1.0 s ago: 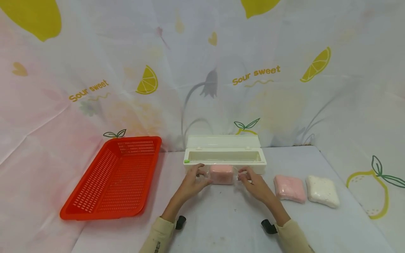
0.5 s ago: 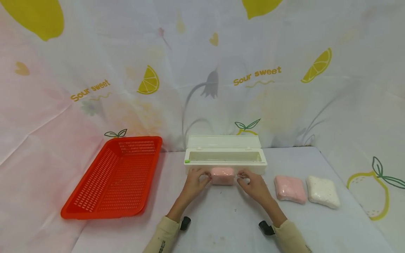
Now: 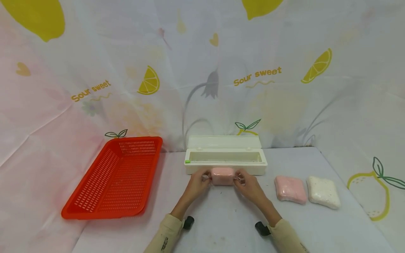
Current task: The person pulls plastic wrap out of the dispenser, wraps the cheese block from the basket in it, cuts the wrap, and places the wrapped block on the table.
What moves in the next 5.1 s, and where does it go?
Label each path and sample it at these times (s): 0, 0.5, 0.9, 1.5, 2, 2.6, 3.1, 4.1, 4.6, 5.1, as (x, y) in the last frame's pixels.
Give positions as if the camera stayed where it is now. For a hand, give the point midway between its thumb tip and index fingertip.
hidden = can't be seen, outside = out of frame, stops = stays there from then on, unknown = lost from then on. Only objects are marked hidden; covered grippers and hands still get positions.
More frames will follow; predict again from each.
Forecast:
pink cheese block in plastic wrap: (223, 176) (222, 177) (223, 188) (225, 218) (224, 218) (224, 217) (225, 218) (224, 220) stops
left hand: (208, 178) (208, 174) (209, 175) (223, 196) (225, 194) (214, 231) (222, 241) (216, 228) (217, 223) (227, 223)
right hand: (231, 179) (232, 178) (235, 194) (231, 242) (228, 245) (233, 237) (228, 243) (226, 229) (227, 223) (231, 219)

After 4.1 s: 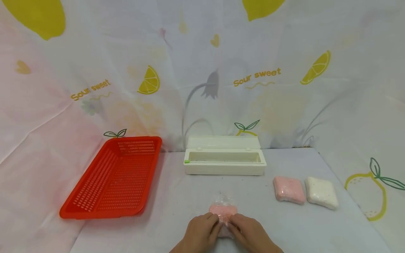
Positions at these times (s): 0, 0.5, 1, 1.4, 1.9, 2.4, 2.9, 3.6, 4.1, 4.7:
pink cheese block in plastic wrap: (223, 220) (225, 221) (225, 221) (224, 220) (219, 216) (223, 208) stops
left hand: (216, 228) (216, 223) (226, 223) (235, 236) (219, 223) (216, 219) (216, 218) (214, 221) (214, 222) (218, 208)
right hand: (225, 229) (226, 222) (231, 219) (243, 206) (246, 205) (244, 208) (243, 210) (229, 224) (225, 224) (224, 209)

